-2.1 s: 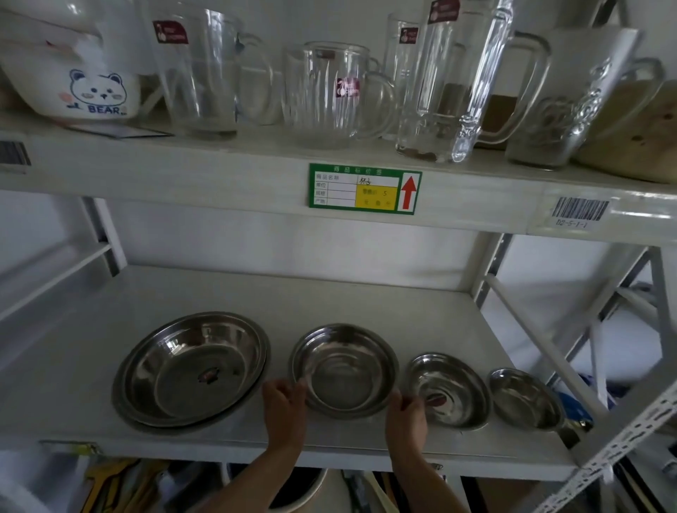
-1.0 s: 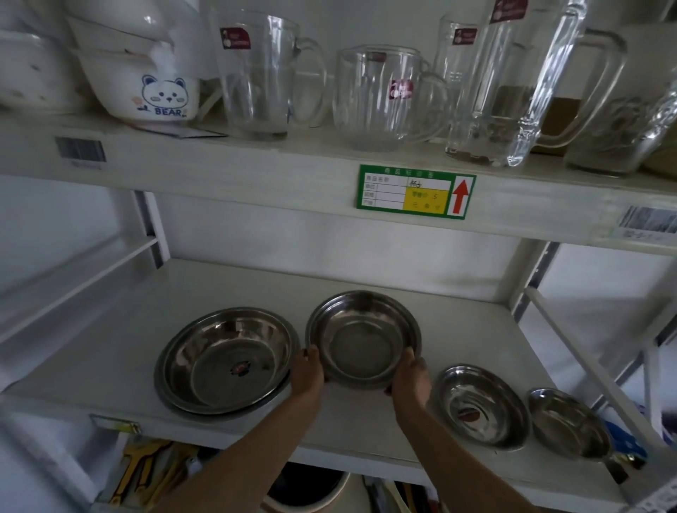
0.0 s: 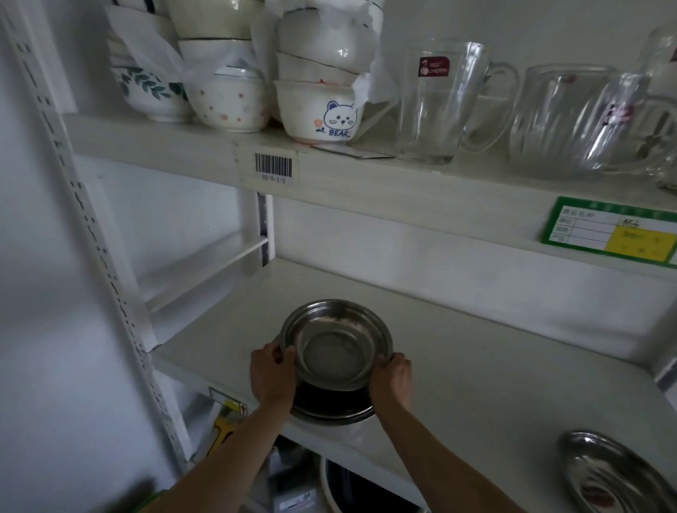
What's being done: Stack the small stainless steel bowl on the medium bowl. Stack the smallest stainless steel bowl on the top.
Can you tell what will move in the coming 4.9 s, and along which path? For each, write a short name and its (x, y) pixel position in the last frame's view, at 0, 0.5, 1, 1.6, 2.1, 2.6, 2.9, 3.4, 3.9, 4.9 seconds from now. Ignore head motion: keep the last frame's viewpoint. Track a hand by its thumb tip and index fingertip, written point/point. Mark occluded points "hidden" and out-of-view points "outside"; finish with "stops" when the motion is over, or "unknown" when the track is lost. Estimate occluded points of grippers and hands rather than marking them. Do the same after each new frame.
large stainless steel basin: (332, 379) (332, 379) (332, 379) (329, 368) (333, 367) (375, 374) (405, 385) (413, 394) stops
medium stainless steel bowl: (335, 344) (331, 354) (330, 360) (329, 365) (333, 365) (375, 372) (405, 383) (413, 392) (420, 402) (420, 402)
left hand: (291, 344)/(288, 350) (289, 361)/(283, 359) (286, 369)/(278, 361) (281, 361)/(266, 356) (274, 348)/(285, 361) (316, 347)/(319, 370) (343, 352)/(346, 376) (350, 361)/(356, 378) (402, 334)/(393, 334) (580, 466)/(541, 465)
right hand: (385, 356)/(387, 364) (381, 367)/(386, 368) (382, 373)/(388, 367) (386, 360)/(397, 367) (395, 356)/(389, 370) (444, 375)/(437, 386) (477, 389)/(468, 401) (485, 397)/(478, 410) (515, 382)/(506, 396) outside

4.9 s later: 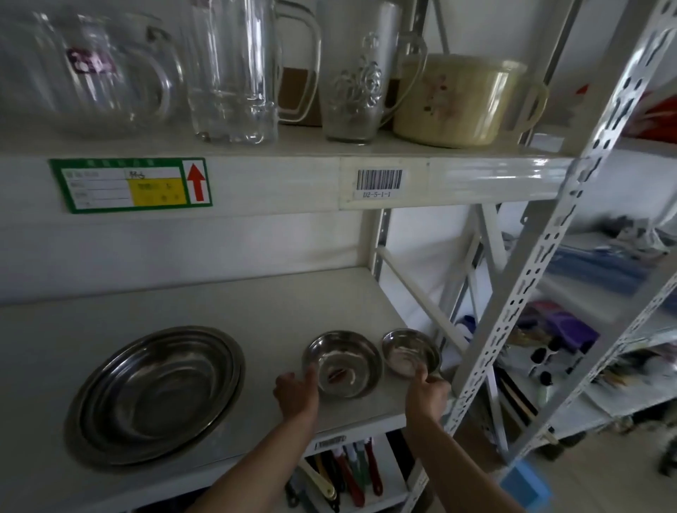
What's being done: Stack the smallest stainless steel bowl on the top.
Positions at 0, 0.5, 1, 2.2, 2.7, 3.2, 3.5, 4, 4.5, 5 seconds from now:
small steel bowl with red sticker: (343, 364) (342, 363) (336, 357) (164, 346) (157, 372) (162, 381) (160, 385) stops
smallest stainless steel bowl: (410, 352) (410, 352) (408, 350) (279, 307) (207, 324) (170, 362) (171, 373) (166, 383) stops
left hand: (314, 365)/(296, 379) (322, 380)/(311, 387) (317, 378)/(311, 379) (139, 367)/(147, 365) (122, 391)/(123, 394) (129, 396)/(126, 406) (112, 409)/(110, 410) (89, 388)/(77, 383) (124, 390)/(68, 406) (129, 396)/(75, 408)
right hand: (423, 365)/(425, 382) (421, 364)/(416, 384) (419, 369)/(414, 375) (299, 318)/(294, 329) (229, 325)/(226, 345) (191, 353)/(188, 371) (191, 362)/(201, 376) (187, 370)/(199, 372) (202, 359)/(245, 355) (203, 365)/(244, 358)

